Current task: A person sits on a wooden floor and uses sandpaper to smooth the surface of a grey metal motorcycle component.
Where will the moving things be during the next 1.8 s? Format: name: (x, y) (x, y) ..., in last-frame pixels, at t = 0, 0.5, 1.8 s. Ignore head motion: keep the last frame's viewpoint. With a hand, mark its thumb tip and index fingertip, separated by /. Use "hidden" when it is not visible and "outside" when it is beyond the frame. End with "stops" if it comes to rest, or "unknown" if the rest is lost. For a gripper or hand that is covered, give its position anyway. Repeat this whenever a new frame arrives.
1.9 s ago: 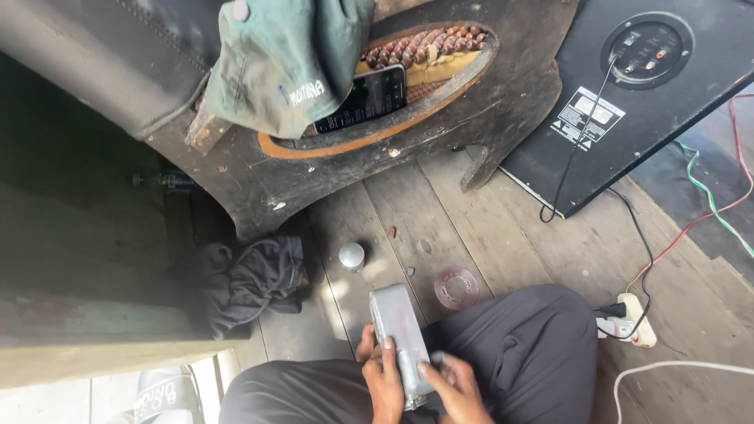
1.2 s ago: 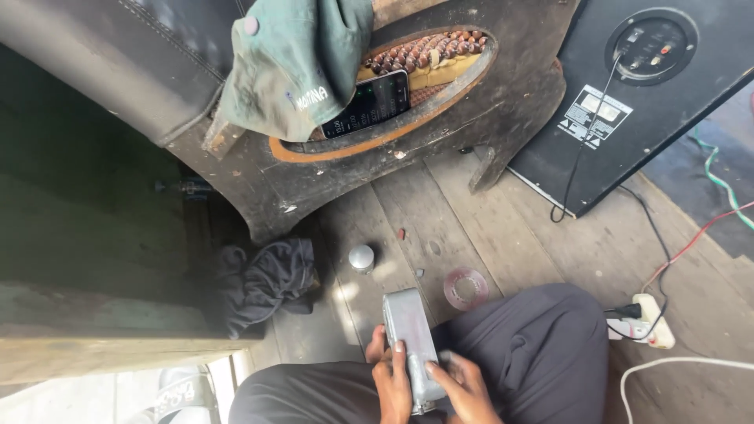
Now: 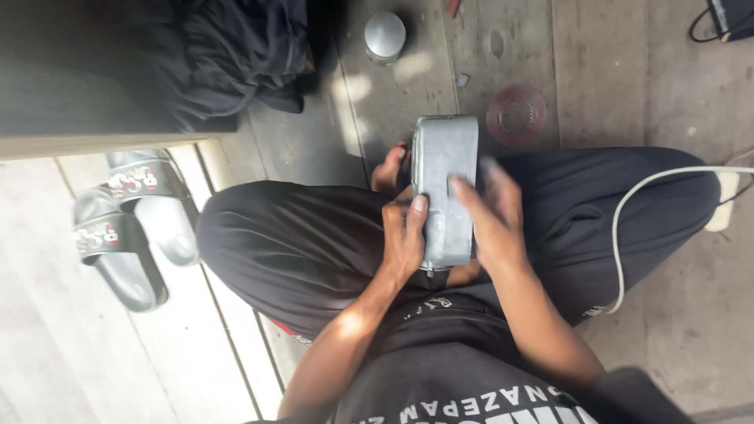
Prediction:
small grey piece of sandpaper: (485, 168) (482, 216) (481, 220)
right hand: (458, 189)/(462, 163) (454, 242)/(456, 214) (458, 207)/(460, 203)

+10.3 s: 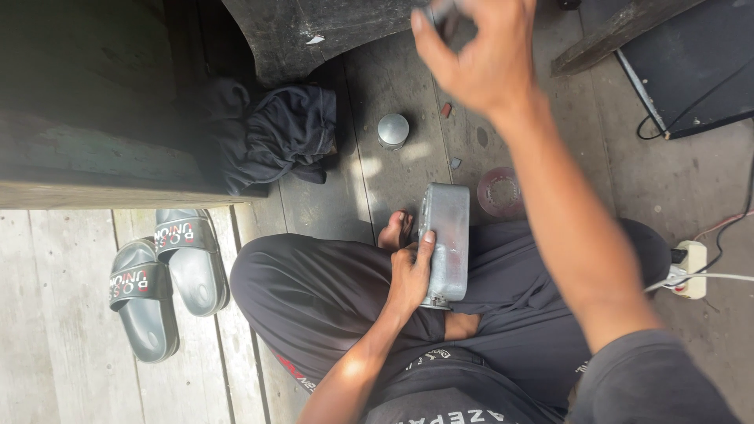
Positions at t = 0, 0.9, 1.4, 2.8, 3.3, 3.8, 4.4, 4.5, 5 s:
grey metal motorcycle housing: (445, 244) (441, 249) (448, 253) (438, 245) (425, 234) (478, 268) outside outside outside
small grey piece of sandpaper: hidden hidden hidden (471, 211) hidden hidden outside outside outside
left hand: (430, 233)/(431, 272) (432, 242)/(424, 281) (436, 250)/(426, 281) (422, 248)/(420, 282) (411, 241)/(418, 276) (356, 270)/(412, 251) outside outside outside

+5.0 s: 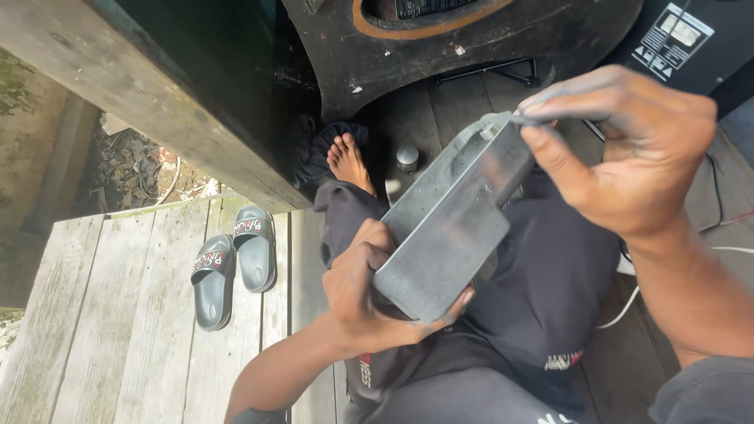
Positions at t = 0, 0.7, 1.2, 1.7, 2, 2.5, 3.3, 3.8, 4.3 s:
grey metal motorcycle housing: (451, 221) (398, 192) (420, 162) (475, 195) (490, 222) (485, 168) (442, 162) (437, 164) (443, 174)
small grey piece of sandpaper: (527, 120) (397, 114) (449, 139) (505, 166) (524, 206) (507, 176) (476, 149) (460, 135) (472, 165)
left hand: (460, 285)/(394, 270) (349, 142)/(342, 125) (386, 179)/(370, 162) (473, 227)/(444, 235) (512, 265)/(465, 249) (497, 215)/(450, 197) (424, 228)/(403, 233) (401, 217)/(403, 240) (452, 198)/(410, 196)
right hand: (528, 128)/(544, 115) (406, 124)/(389, 109) (423, 141)/(412, 132) (508, 231)/(484, 198) (535, 264)/(509, 221) (510, 222)/(497, 174) (455, 150)/(443, 141) (459, 166)/(442, 161) (485, 213)/(451, 188)

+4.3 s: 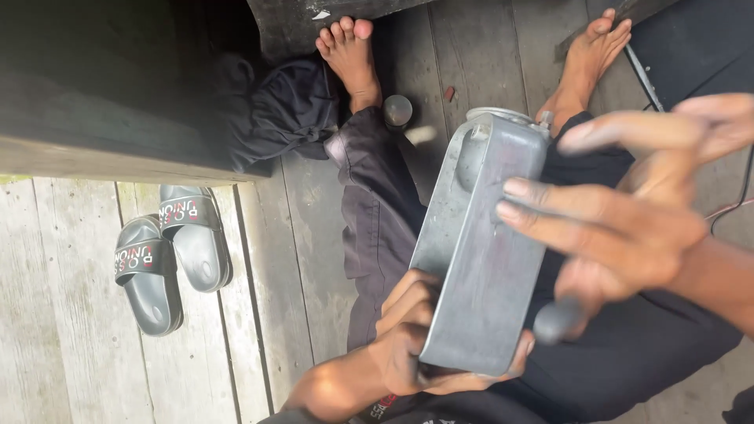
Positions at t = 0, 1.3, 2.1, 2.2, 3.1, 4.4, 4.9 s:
grey metal motorcycle housing: (483, 241) (485, 252) (478, 244) (486, 255) (484, 245) (536, 230) (553, 225)
small grey piece of sandpaper: (518, 203) (496, 348) (507, 208) (477, 344) (475, 343) hidden hidden
left hand: (514, 341)/(446, 337) (479, 354)/(443, 355) (521, 337)/(446, 337) (522, 336)/(446, 343) (489, 348)/(455, 360) (513, 348)/(504, 354) (531, 342)/(468, 232)
right hand: (531, 276)/(487, 245) (512, 334)/(489, 316) (548, 351)/(489, 221) (549, 357)/(488, 247) (558, 390)/(475, 286) (593, 306)/(572, 273) (564, 349)/(574, 295)

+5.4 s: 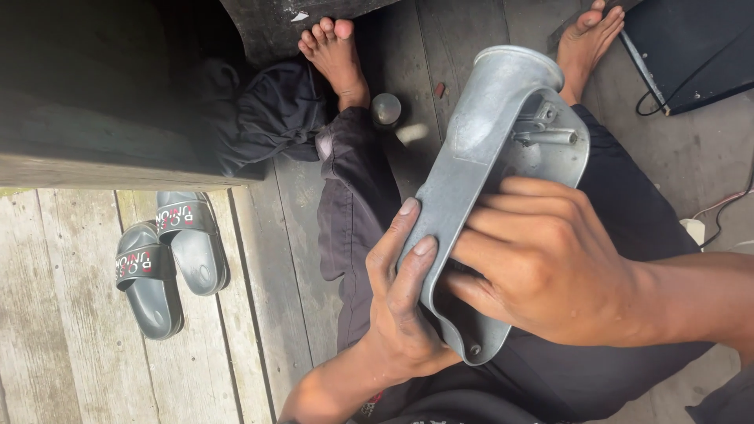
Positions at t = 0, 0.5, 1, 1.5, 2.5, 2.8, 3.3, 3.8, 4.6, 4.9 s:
grey metal motorcycle housing: (497, 194) (480, 198) (558, 250) (511, 291) (501, 258) (471, 197) (461, 195) (445, 194) stops
small grey piece of sandpaper: hidden (638, 187) (699, 119) (516, 210) (487, 340) (505, 155) hidden hidden hidden hidden
left hand: (498, 292)/(432, 249) (476, 309)/(410, 183) (429, 264)/(497, 204) (476, 231)/(506, 267) (473, 211)/(472, 251) (449, 159)/(449, 196) (442, 157)/(441, 188) (427, 167)/(433, 178) (425, 168)/(432, 183) (424, 168)/(430, 185)
right hand: (458, 268)/(466, 260) (624, 215)/(681, 188) (685, 126)/outside (525, 246)/(528, 234) (593, 318)/(587, 332) (531, 334)/(488, 204) (498, 322)/(462, 199) (492, 339)/(451, 243) (485, 344)/(447, 256) (480, 327)/(446, 221)

